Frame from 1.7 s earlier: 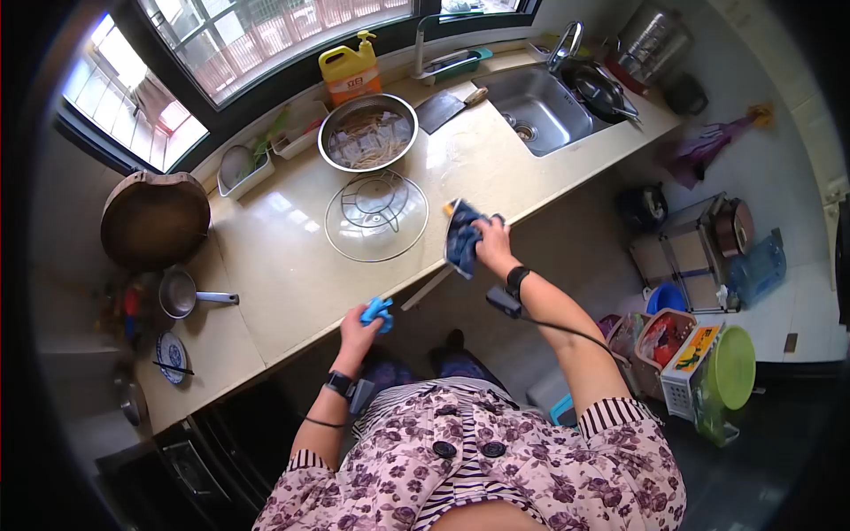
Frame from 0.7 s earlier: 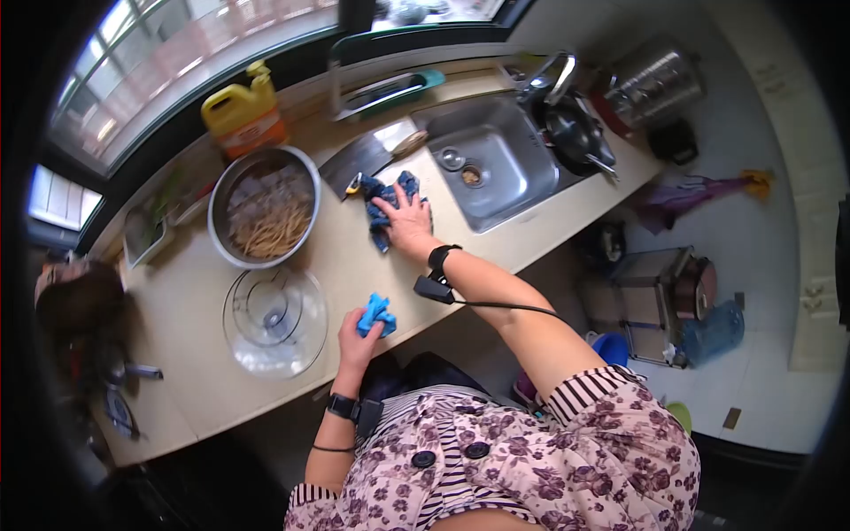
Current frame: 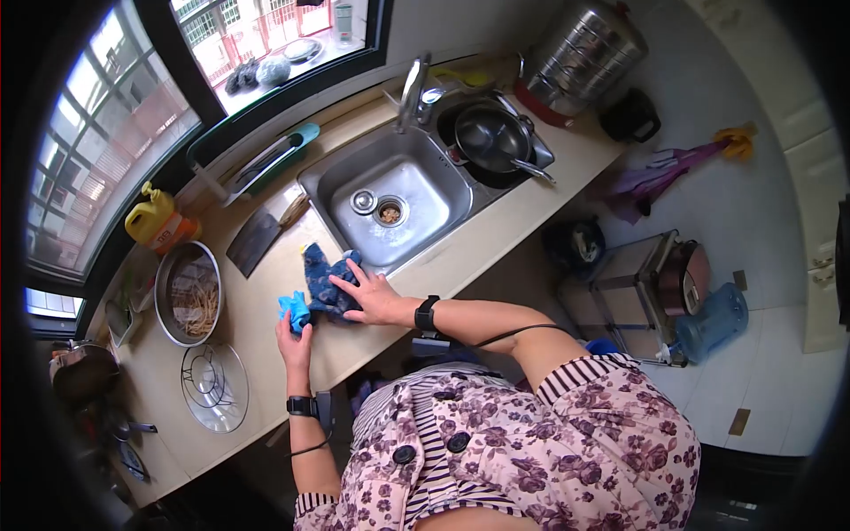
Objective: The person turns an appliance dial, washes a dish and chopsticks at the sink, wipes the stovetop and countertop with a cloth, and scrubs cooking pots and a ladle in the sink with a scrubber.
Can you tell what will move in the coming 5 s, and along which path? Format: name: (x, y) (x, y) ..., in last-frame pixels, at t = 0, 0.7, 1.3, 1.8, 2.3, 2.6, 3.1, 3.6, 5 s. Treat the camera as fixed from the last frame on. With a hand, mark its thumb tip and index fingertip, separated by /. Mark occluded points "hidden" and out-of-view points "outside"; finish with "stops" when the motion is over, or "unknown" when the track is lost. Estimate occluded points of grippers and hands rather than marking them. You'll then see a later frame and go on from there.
dark blue patterned cloth: (328, 280) (390, 253) (445, 176) stops
two-handled steel pot: (491, 138) (491, 138) (491, 138) (488, 141) (485, 146) (490, 147) (491, 152) (489, 157) (433, 138)
steel ladle: (509, 155) (509, 155) (509, 155) (509, 155) (505, 160) (508, 161) (510, 161) (511, 166) (474, 137)
perforated steel skimmer: hidden hidden (526, 169) (526, 169) (521, 174) (525, 175) (530, 171) (530, 174) (503, 142)
left hand: (308, 327)/(287, 310) (356, 266)/(334, 240) (481, 180)/(460, 144) (473, 170)/(456, 134) (462, 163)/(454, 144) (466, 162)/(457, 146) (473, 171)/(463, 155) (472, 179)/(463, 165) (435, 180)/(417, 159)
right hand: (352, 314)/(335, 276) (534, 182)/(535, 175) (538, 128)/(534, 138) (515, 143)/(511, 142) (516, 157)/(508, 152) (522, 157)/(515, 153) (525, 157)/(517, 153) (523, 160)/(517, 157) (475, 124)/(477, 125)

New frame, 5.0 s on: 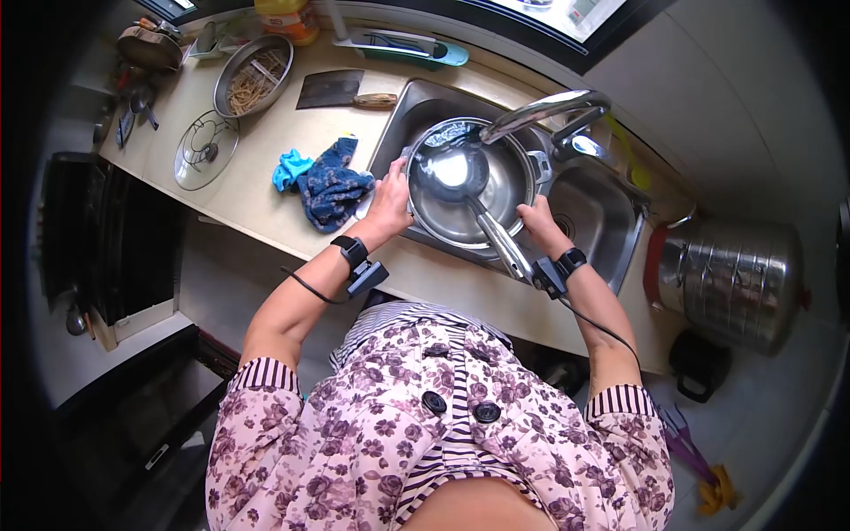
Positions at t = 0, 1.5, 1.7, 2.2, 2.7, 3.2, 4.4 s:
dark blue patterned cloth: (333, 185) (333, 185) (333, 185) (278, 136) (307, 139) stops
small bright blue cloth: (291, 169) (291, 169) (291, 169) (260, 137) (273, 155) stops
two-handled steel pot: (470, 183) (458, 179) (464, 165) stops
steel ladle: (478, 208) (454, 199) (443, 199) (486, 200) (480, 182) (456, 164) (442, 151)
perforated steel skimmer: (491, 239) (453, 215) hidden hidden hidden hidden hidden
left hand: (405, 209)/(404, 175) (410, 166)/(407, 137) (387, 158)/(393, 124) (270, 139)/(267, 127) (406, 136)/(388, 129) (441, 187)/(445, 195) (448, 179)/(452, 174)
right hand: (517, 207)/(517, 209) (461, 226)/(468, 232) (457, 209)/(460, 215) (501, 205)/(501, 212) (468, 178)/(467, 186) (546, 98)/(538, 118) unknown

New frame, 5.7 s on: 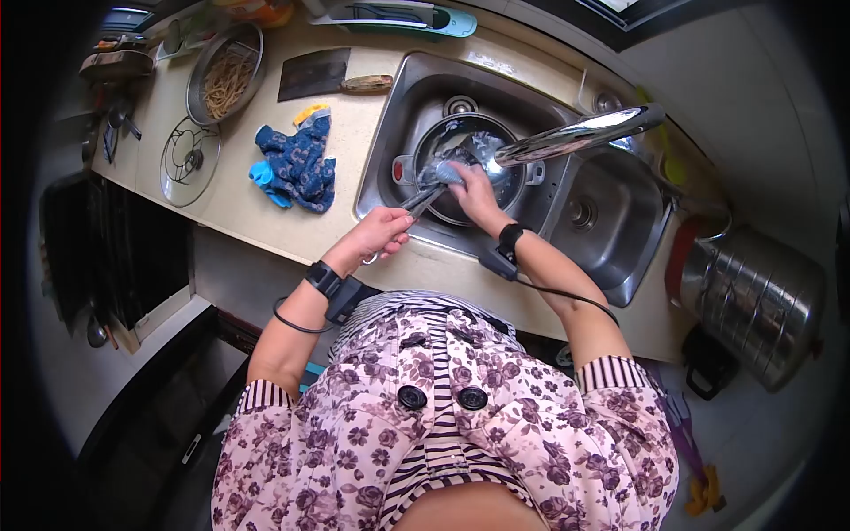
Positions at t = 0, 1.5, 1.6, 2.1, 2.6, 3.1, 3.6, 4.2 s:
steel ladle: (425, 196) (442, 173) (445, 172) (445, 183) (461, 167) (452, 184) (545, 217) (570, 233)
perforated steel skimmer: (428, 203) (438, 194) (437, 192) (434, 192) (435, 188) (436, 183) (459, 186) (433, 178)
silvery blue scrubber: (449, 173) (481, 176) (468, 169) (479, 167) (414, 179) (465, 185) (470, 179) (470, 179)
left hand: (412, 218)/(413, 229) (376, 234)/(393, 206) (380, 233)/(395, 205) (393, 223)/(401, 200) (411, 156)/(420, 161) (417, 192)/(422, 185) (463, 207)/(470, 195) (403, 201)/(400, 193)
right hand: (454, 187)/(452, 164) (490, 160)/(497, 160) (468, 166)/(477, 165) (488, 163)/(495, 152) (417, 190)/(420, 176) (464, 181)/(476, 179) (496, 188)/(490, 188) (569, 221)/(565, 225)

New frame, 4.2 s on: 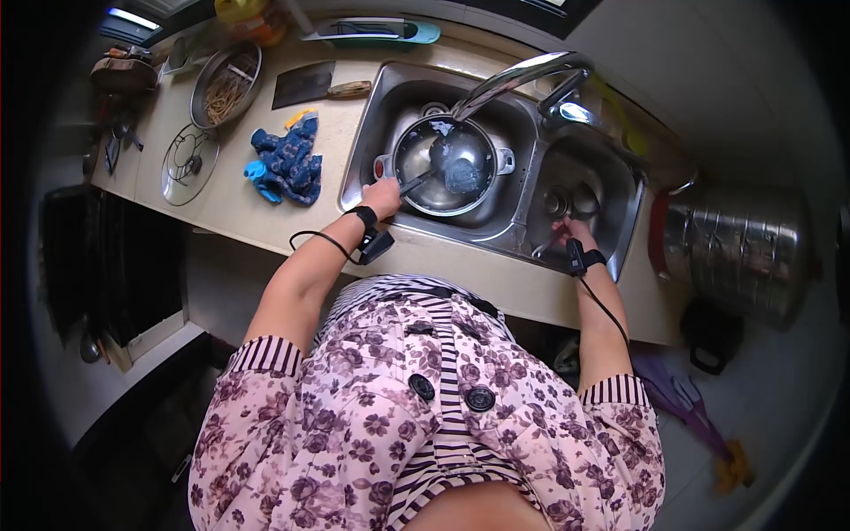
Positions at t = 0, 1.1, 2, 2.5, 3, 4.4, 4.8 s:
steel ladle: (566, 223) (567, 204) stops
perforated steel skimmer: (425, 177) (432, 199) (421, 195) (436, 183) (431, 188) (429, 179) (427, 187)
silvery blue scrubber: (461, 175) (448, 181) (451, 152) (457, 188) (476, 177) (488, 161) (437, 181)
left hand: (395, 200)/(392, 192) (423, 213)/(426, 213) (408, 220)/(413, 213) (425, 203)/(418, 185) (402, 224)/(396, 210) (401, 210)/(396, 207) (417, 183)/(423, 195)
right hand: (563, 216)/(559, 220) (452, 191)/(448, 167) (459, 161)/(460, 141) (449, 197)/(454, 181) (482, 181)/(480, 158) (481, 162)/(491, 160) (437, 189)/(439, 175)

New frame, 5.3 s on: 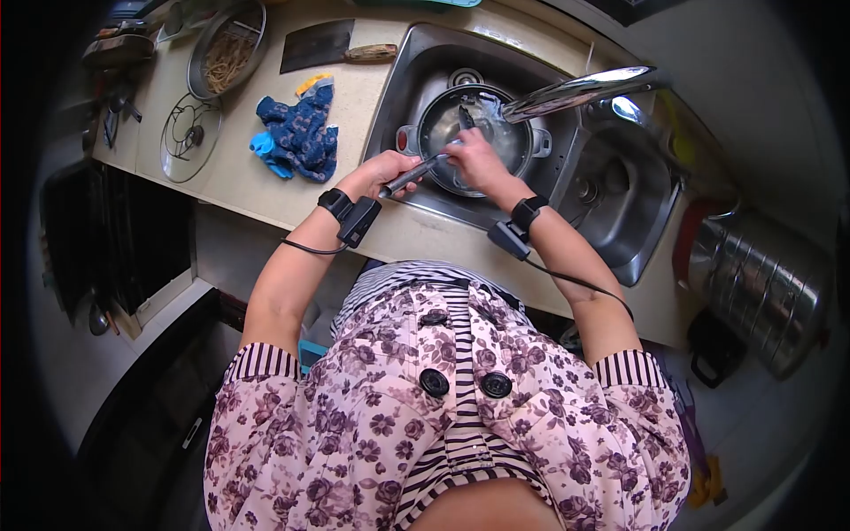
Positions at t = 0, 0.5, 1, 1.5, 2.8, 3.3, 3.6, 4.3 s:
perforated steel skimmer: (438, 158) (437, 158) (437, 149) (432, 155) (419, 160) (417, 162) (431, 153) (448, 137)
silvery blue scrubber: (454, 146) (448, 151) (485, 139) (455, 155) (426, 152) (416, 150) (456, 134) (486, 156)
left hand: (419, 156)/(423, 170) (415, 156)/(421, 169) (407, 154)/(411, 166) (406, 154)/(411, 166) (409, 153)/(410, 169) (408, 153)/(409, 169) (407, 151)/(411, 166) (439, 137)/(451, 148)
right hand: (453, 161)/(448, 153) (442, 169)/(431, 162) (494, 146)/(492, 134) (456, 160)/(448, 146) (424, 163)/(422, 149) (421, 159)/(417, 143) (452, 142)/(462, 127) (485, 163)/(486, 150)

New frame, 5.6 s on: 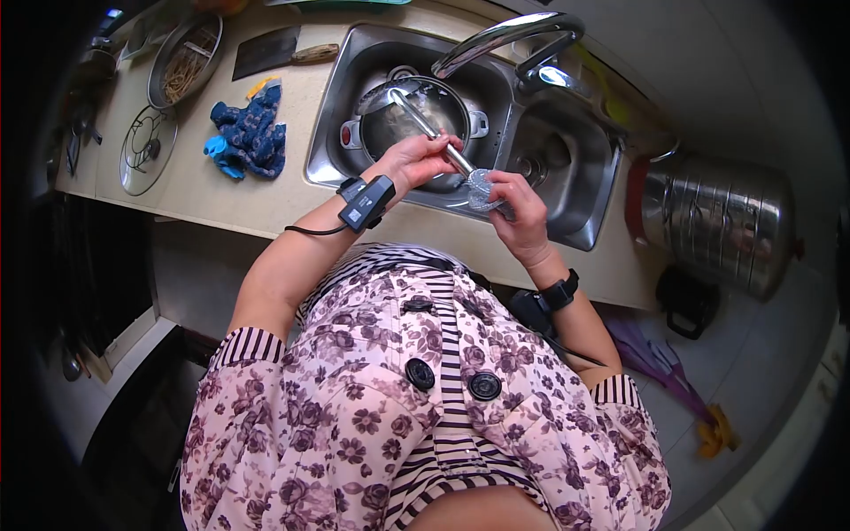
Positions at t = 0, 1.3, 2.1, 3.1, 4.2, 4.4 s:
silvery blue scrubber: (483, 190) (499, 176) (485, 203) (489, 197) (482, 183) (480, 179)
right hand: (497, 206)/(497, 196) (487, 178)/(499, 169) (487, 194)/(486, 176) (484, 188)/(492, 173) (472, 186)/(484, 173) (472, 181)/(482, 167)

